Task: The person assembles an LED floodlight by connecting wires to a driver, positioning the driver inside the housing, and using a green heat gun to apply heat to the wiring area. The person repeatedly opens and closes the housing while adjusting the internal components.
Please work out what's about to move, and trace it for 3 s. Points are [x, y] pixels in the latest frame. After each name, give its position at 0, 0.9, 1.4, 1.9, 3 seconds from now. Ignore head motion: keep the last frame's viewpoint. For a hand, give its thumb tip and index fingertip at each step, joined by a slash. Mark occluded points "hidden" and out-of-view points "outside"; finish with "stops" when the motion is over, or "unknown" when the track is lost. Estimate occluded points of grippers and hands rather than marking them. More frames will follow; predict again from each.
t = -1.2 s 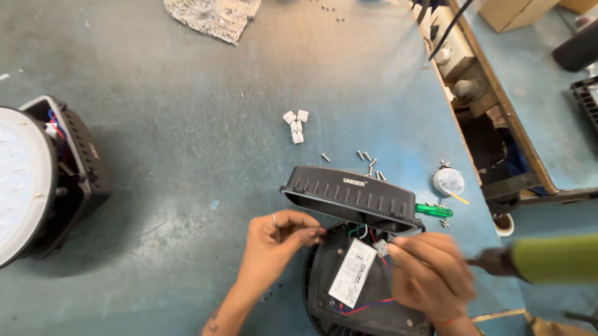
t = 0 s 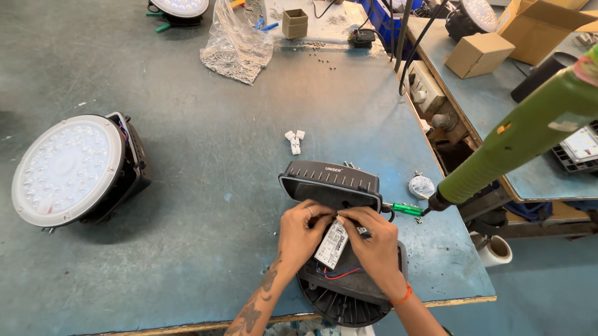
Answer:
thin driver wires: [335, 216] [338, 217] [324, 216] [315, 220] [317, 224]
left hand: [330, 216]/[332, 210] [334, 218]/[336, 215] [321, 217]/[326, 209] [309, 225]/[312, 218] [306, 229]/[315, 222]
right hand: [342, 219]/[342, 211] [344, 222]/[340, 214] [330, 222]/[329, 215] [321, 222]/[319, 216] [324, 224]/[322, 219]

